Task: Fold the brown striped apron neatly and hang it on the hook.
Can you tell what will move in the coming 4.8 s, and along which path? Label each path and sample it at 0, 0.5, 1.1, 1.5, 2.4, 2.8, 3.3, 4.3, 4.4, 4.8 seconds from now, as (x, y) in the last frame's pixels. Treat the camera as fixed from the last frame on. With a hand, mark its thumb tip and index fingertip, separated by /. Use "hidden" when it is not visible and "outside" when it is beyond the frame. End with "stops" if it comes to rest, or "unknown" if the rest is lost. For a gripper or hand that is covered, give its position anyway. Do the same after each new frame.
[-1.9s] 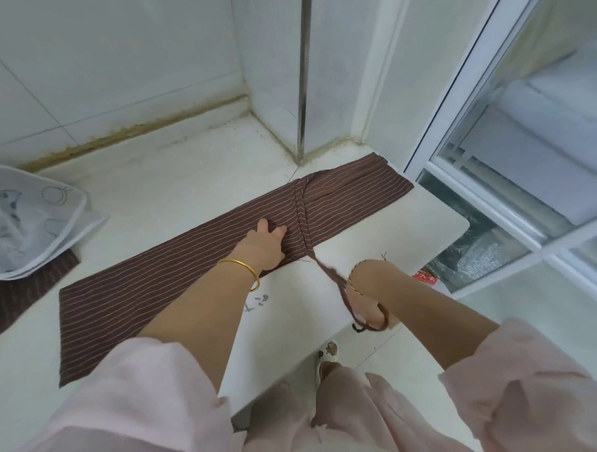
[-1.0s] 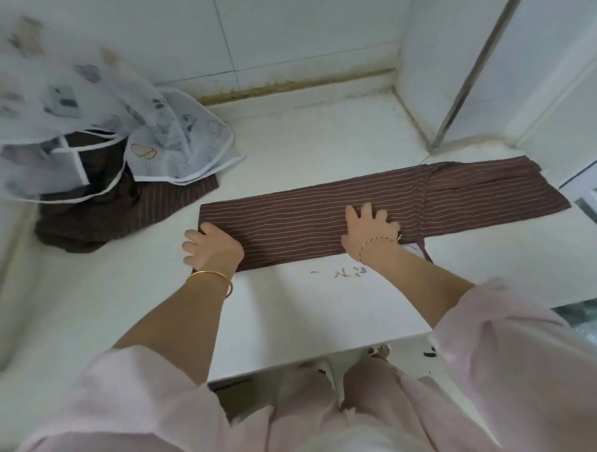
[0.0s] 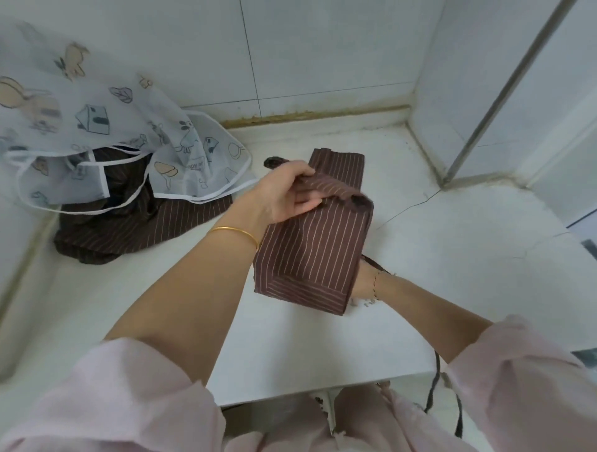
brown striped apron: (317, 238) (325, 226) (331, 235) (329, 229) (331, 230) (331, 230) (332, 232) (336, 226) (337, 225) (335, 213)
left hand: (316, 170)/(323, 177) (303, 256)/(286, 256) (303, 200)/(298, 199) (301, 189)/(295, 185) (305, 178)/(300, 184) (306, 186)/(304, 170) (335, 184)/(330, 171) (291, 254)/(318, 235) (294, 251)/(319, 237) (301, 190)/(314, 203)
right hand: (336, 259)/(318, 267) (344, 256)/(348, 256) (347, 209)/(355, 220) (348, 191)/(345, 187) (364, 165)/(365, 172) (360, 164)/(369, 170) (362, 174)/(362, 163) (385, 226)/(358, 220) (385, 228)/(357, 221) (371, 227)/(362, 230)

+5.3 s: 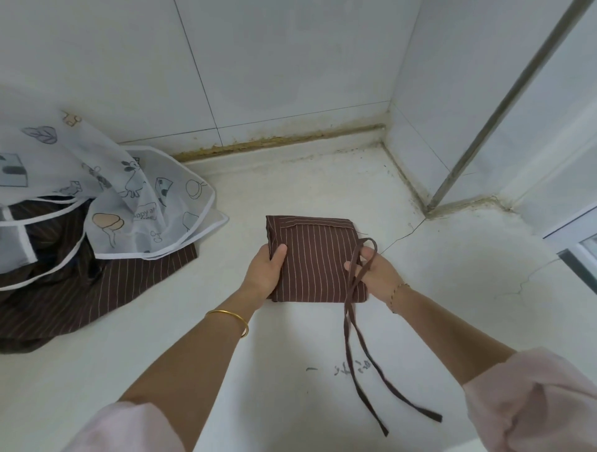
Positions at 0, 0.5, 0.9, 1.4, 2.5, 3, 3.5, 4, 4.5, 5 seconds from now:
brown striped apron: (314, 260) (317, 262) (319, 262) (325, 262) (319, 264) (319, 288) (322, 233) (323, 283) (321, 279) (323, 306)
left hand: (282, 241)/(280, 246) (274, 245)/(266, 244) (284, 283)/(295, 253) (288, 271)/(302, 243) (304, 224)/(300, 199) (305, 266)/(305, 237) (297, 253)/(308, 242) (300, 272)/(297, 274) (293, 257)/(277, 257) (332, 290)/(315, 270)
right hand: (346, 260)/(343, 258) (344, 261)/(353, 269) (341, 255)/(352, 262) (421, 225)/(423, 225) (337, 231)/(338, 211) (334, 262)/(331, 244) (354, 264)/(348, 243) (347, 263)/(354, 263) (343, 256)/(358, 255) (390, 280)/(384, 266)

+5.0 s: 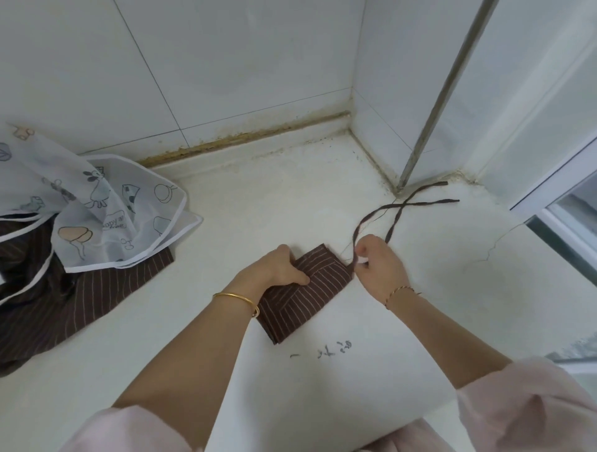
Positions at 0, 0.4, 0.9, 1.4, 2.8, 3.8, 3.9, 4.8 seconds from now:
brown striped apron: (303, 294) (324, 285) (373, 252) (341, 242) (383, 248) (390, 291) (391, 295) (411, 291)
left hand: (310, 278)/(293, 261) (320, 266)/(320, 273) (368, 224)/(378, 237) (342, 209)/(352, 225) (355, 233)/(347, 256) (359, 267)/(371, 260) (357, 274)/(370, 258) (398, 260)/(397, 265)
right hand: (365, 261)/(359, 249) (366, 256)/(366, 264) (375, 248)/(368, 251) (369, 219)/(359, 212) (380, 232)/(378, 236) (381, 274)/(373, 262) (383, 272)/(380, 267) (426, 245)/(420, 227)

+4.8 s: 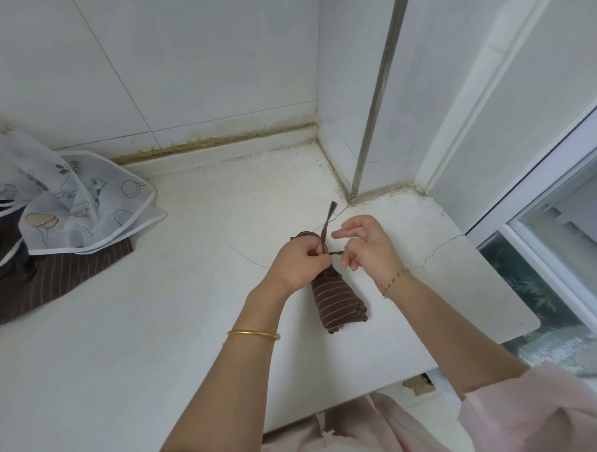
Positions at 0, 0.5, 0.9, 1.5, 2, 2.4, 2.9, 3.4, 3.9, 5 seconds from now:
brown striped apron: (332, 287) (338, 283) (329, 275) (318, 281) (309, 277) (295, 270) (297, 282) (318, 285) (316, 274) (305, 290)
left hand: (324, 258)/(319, 262) (327, 245)/(326, 249) (315, 253)/(318, 237) (315, 258)/(306, 264) (286, 246)/(283, 262) (292, 234)/(296, 248) (313, 252)/(309, 256) (303, 250)/(310, 253) (302, 263)/(307, 249) (295, 261)/(297, 258)
right hand: (350, 246)/(345, 229) (333, 256)/(336, 250) (332, 250)/(327, 253) (328, 260)/(317, 255) (325, 257)/(320, 254) (317, 262)/(320, 266) (324, 226)/(316, 240) (319, 250)/(317, 254) (316, 256)/(312, 258) (307, 263)/(301, 264)

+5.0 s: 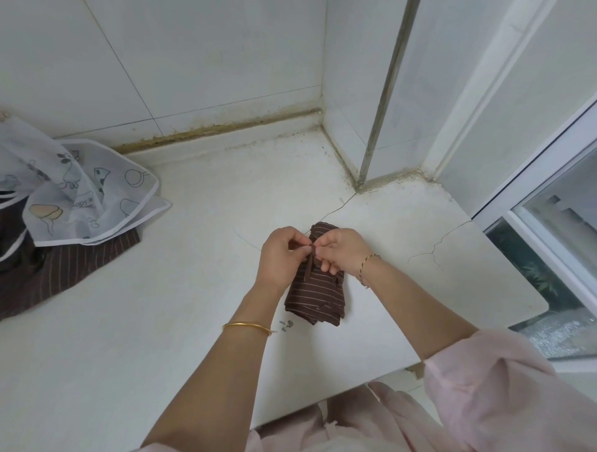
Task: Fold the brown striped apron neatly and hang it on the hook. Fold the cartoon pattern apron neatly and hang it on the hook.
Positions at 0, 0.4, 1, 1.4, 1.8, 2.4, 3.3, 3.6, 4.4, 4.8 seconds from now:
brown striped apron: (317, 277) (319, 281) (318, 277) (476, 200) outside hidden hidden hidden hidden hidden
left hand: (306, 249)/(309, 245) (288, 252)/(290, 255) (326, 261)/(322, 253) (463, 185)/(466, 186) outside unknown
right hand: (318, 250)/(312, 252) (318, 252)/(315, 259) (335, 248)/(330, 249) (486, 193)/(468, 192) outside unknown

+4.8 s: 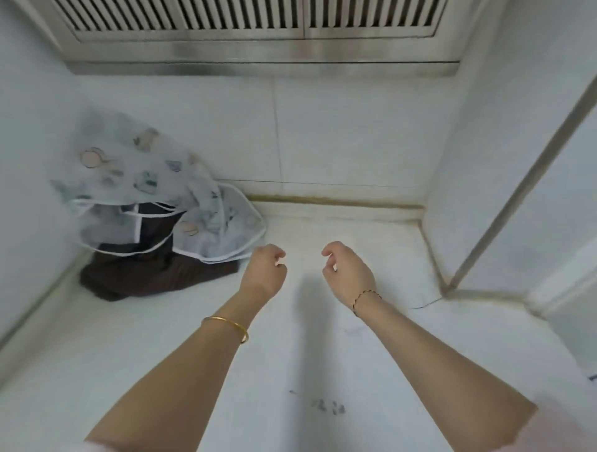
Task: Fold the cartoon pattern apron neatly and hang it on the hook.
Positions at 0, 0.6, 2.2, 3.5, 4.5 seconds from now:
white cartoon pattern apron: (154, 186) (128, 176) (212, 241) (281, 298) outside
left hand: (276, 266)/(282, 256) (183, 237)/(164, 232) (188, 238)/(184, 230) (186, 314)/(193, 259) (224, 357)/(222, 362)
right hand: (332, 265)/(324, 252) (235, 252)/(233, 243) (256, 263)/(260, 271) (287, 245)/(281, 247) outside/(212, 378)

